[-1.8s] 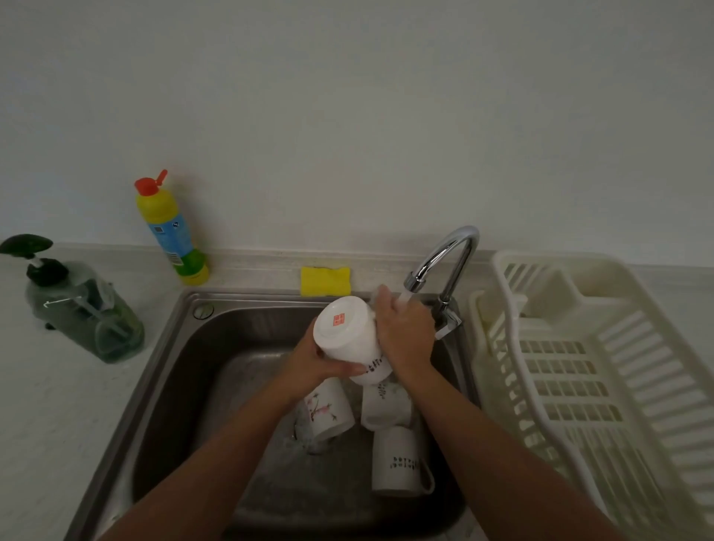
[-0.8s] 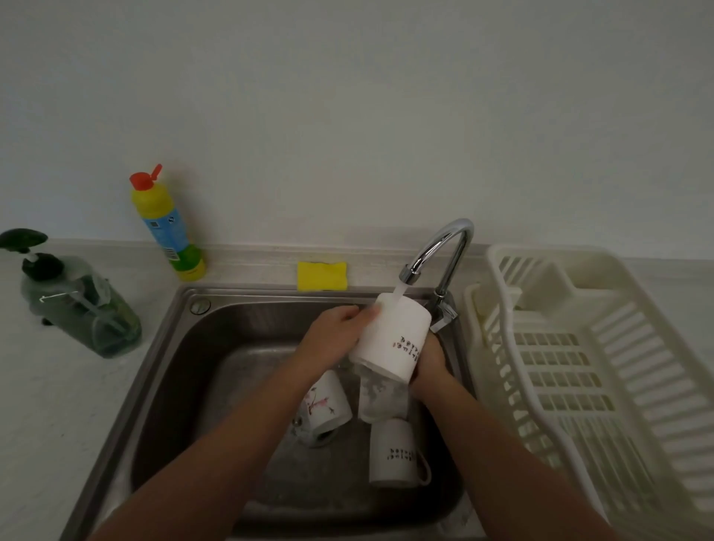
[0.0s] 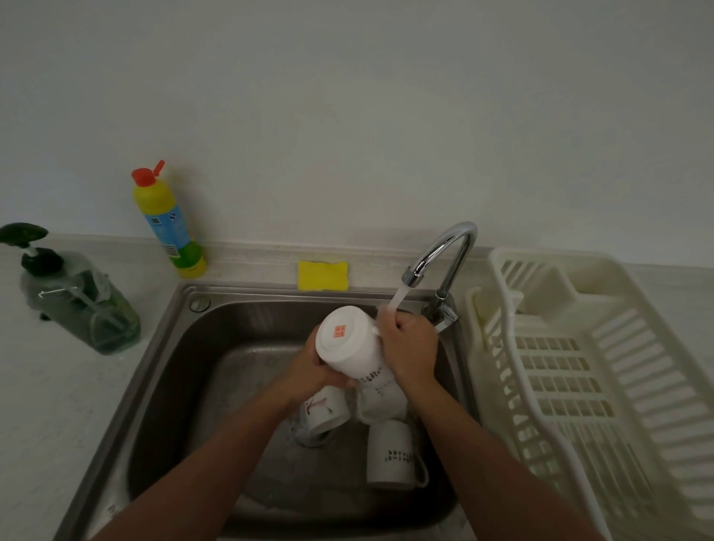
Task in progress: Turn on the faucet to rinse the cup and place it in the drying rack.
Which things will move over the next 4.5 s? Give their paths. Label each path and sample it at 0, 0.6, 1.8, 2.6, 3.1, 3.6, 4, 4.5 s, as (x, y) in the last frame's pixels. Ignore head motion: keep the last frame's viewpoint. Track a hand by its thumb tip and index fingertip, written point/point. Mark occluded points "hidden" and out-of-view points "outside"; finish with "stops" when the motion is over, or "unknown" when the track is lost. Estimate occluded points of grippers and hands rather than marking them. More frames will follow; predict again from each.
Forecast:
white mug with black lettering and red base stamp: (354, 346) (354, 334) (392, 334) (360, 333) (370, 341) (391, 329) (377, 325) (323, 331)
chrome faucet handle: (445, 319) (445, 319) (445, 319) (445, 319) (445, 319) (445, 319) (456, 306) (453, 311)
left hand: (356, 387)/(345, 326) (346, 337)/(344, 340) (408, 342)/(369, 314) (376, 369)/(336, 302) (393, 336)/(368, 319) (415, 358)/(381, 307) (402, 349)/(365, 290) (332, 356)/(306, 291)
right hand: (385, 304)/(388, 339) (385, 315)/(382, 327) (396, 331)/(385, 343) (392, 281)/(401, 319) (411, 316)/(399, 329) (440, 340)/(435, 325) (450, 315)/(453, 303) (359, 294)/(346, 313)

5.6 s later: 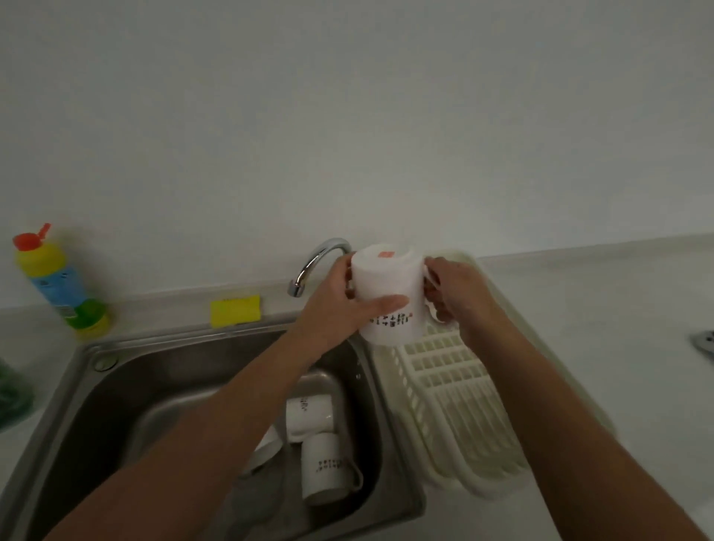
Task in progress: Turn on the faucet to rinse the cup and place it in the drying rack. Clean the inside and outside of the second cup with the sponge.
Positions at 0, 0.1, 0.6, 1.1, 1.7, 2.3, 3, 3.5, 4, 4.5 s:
white mug with black lettering and red base stamp: (389, 293) (427, 282) (453, 320) (457, 320) (464, 321) stops
yellow sponge: (235, 311) (235, 311) (235, 311) (235, 311) (235, 311) (235, 311) (233, 316) (150, 358) outside outside
left hand: (398, 302)/(369, 258) (455, 289)/(417, 245) (472, 327)/(451, 291) (475, 332)/(449, 294) (389, 316)/(386, 306) (210, 331)/(210, 323) (208, 321)/(215, 320) (112, 371)/(122, 362) outside outside
right hand: (425, 265)/(433, 283) (471, 263)/(476, 278) (480, 330)/(470, 332) (474, 322)/(489, 327) (400, 286)/(397, 281) (258, 324)/(255, 320) (245, 312)/(253, 315) (147, 354)/(161, 348) outside/(4, 316) outside

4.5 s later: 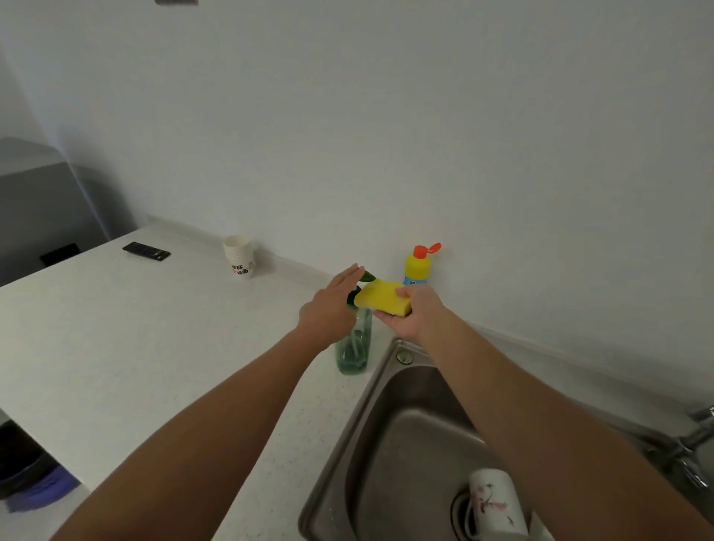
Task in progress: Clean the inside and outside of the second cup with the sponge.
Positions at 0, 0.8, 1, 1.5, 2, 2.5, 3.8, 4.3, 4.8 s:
yellow sponge: (384, 298) (411, 298) (468, 312) (569, 523) outside outside (507, 523) (514, 537) outside
white mug with pink blossom pattern: (496, 505) (496, 505) (496, 505) (495, 511) (484, 517) (471, 513) (485, 477) (498, 484) (501, 492)
left hand: (343, 315)/(361, 269) (362, 295)/(382, 247) (439, 308)/(462, 266) (505, 494)/(517, 475) (495, 518)/(529, 515) outside/(503, 486) (527, 525)/(514, 441) (527, 537)/(539, 452) (538, 540)/(541, 451)
right hand: (389, 294)/(399, 293) (417, 294)/(421, 291) (469, 311)/(469, 301) (569, 513)/(573, 513) outside outside (496, 527)/(486, 487) (511, 536)/(498, 486) outside/(510, 505)

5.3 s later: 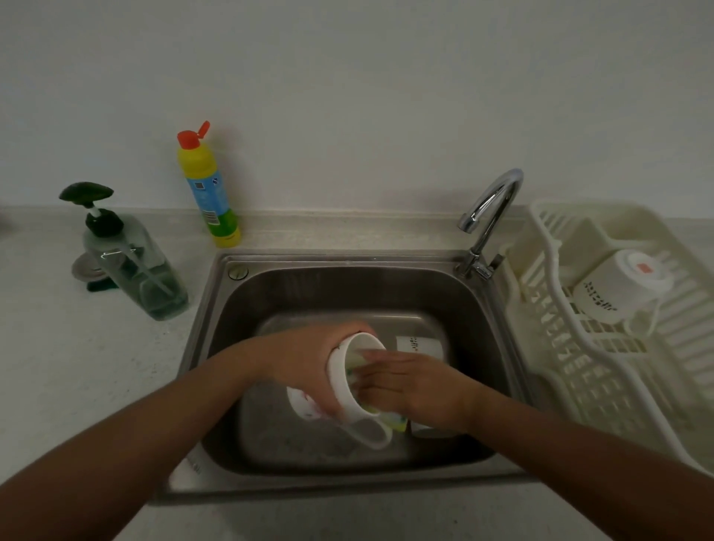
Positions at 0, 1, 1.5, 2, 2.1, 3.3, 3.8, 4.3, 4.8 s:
yellow sponge: (392, 421) (351, 396) (358, 368) (348, 395) (350, 382) (375, 399) (354, 386) (389, 405) (377, 404)
white mug with pink blossom pattern: (340, 382) (356, 353) (346, 375) (347, 347) (355, 335) (346, 350) (342, 352) (347, 363) (348, 364)
left hand: (350, 412)/(389, 348) (310, 299)/(339, 328) (328, 291)/(338, 331) (328, 281)/(340, 305) (325, 301)/(334, 281) (357, 392)/(354, 309) (347, 392)/(357, 309) (353, 401)/(372, 325) (349, 395)/(369, 324)
right hand: (381, 403)/(357, 390) (335, 403)/(341, 380) (363, 431)/(347, 407) (348, 418)/(343, 387) (351, 395)/(346, 369) (369, 393)/(340, 367) (344, 396)/(322, 369) (398, 412)/(363, 379) (397, 401)/(359, 377)

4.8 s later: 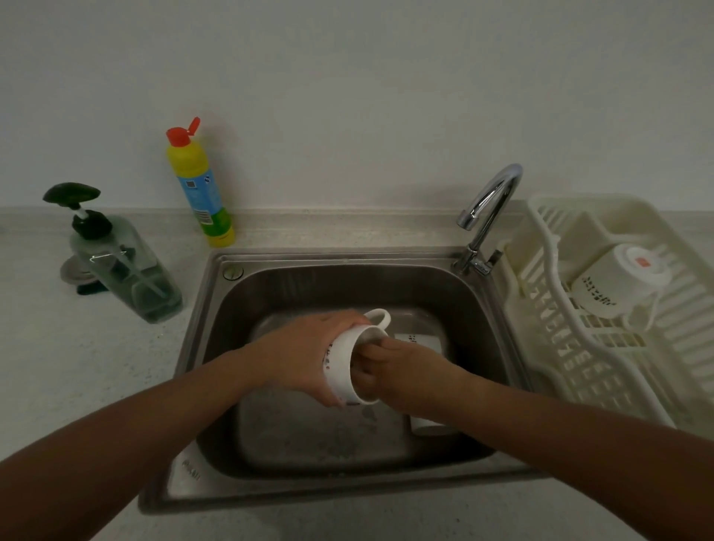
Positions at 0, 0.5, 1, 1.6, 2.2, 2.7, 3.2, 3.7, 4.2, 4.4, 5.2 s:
yellow sponge: (378, 406) (365, 406) (370, 418) (366, 390) (373, 404) (399, 390) (402, 356) (395, 342) (383, 390) (388, 399) (370, 394)
white mug with pink blossom pattern: (348, 365) (338, 354) (340, 364) (339, 367) (334, 391) (331, 363) (333, 355) (344, 359) (349, 352) (351, 351) (355, 341)
left hand: (349, 396)/(369, 324) (337, 393)/(361, 308) (335, 402)/(364, 320) (339, 400)/(373, 327) (334, 418)/(381, 357) (329, 341)/(344, 347) (321, 346)/(349, 342) (359, 332)/(355, 327) (360, 403)/(362, 316) (363, 398)/(368, 306) (370, 371)/(369, 294)
right hand: (397, 402)/(359, 378) (365, 408)/(326, 378) (364, 418)/(334, 390) (396, 389)/(360, 364) (398, 394)/(363, 383) (382, 390)/(355, 364) (371, 357)/(359, 357) (367, 355)/(364, 353) (368, 392)/(349, 376) (384, 406)/(356, 379) (373, 391)/(346, 356)

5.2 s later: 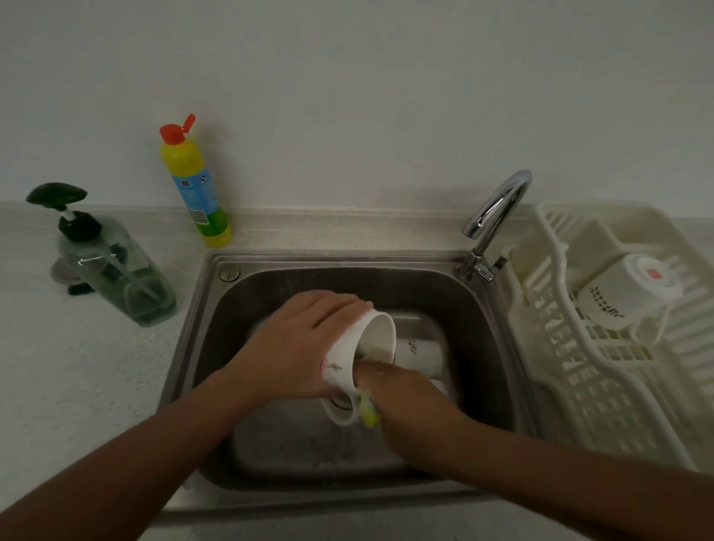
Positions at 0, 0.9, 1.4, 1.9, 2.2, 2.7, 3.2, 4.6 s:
yellow sponge: (367, 409) (363, 383) (368, 404) (362, 375) (383, 393) (360, 374) hidden (389, 379)
white mug with pink blossom pattern: (353, 355) (340, 334) (343, 355) (352, 377) (348, 345) (348, 360) (363, 375) (375, 337)
left hand: (367, 387)/(368, 305) (355, 368)/(347, 294) (357, 388)/(350, 312) (351, 419)/(371, 331) (356, 385)/(367, 301) (348, 399)/(376, 312) (362, 420)/(389, 334) (349, 334)/(357, 309)
right hand: (370, 406)/(344, 368) (347, 382)/(330, 349) (366, 404)/(343, 375) (402, 358)/(371, 354) (386, 379)/(358, 351) (400, 374)/(364, 350) (412, 374)/(376, 363) (376, 373)/(373, 349)

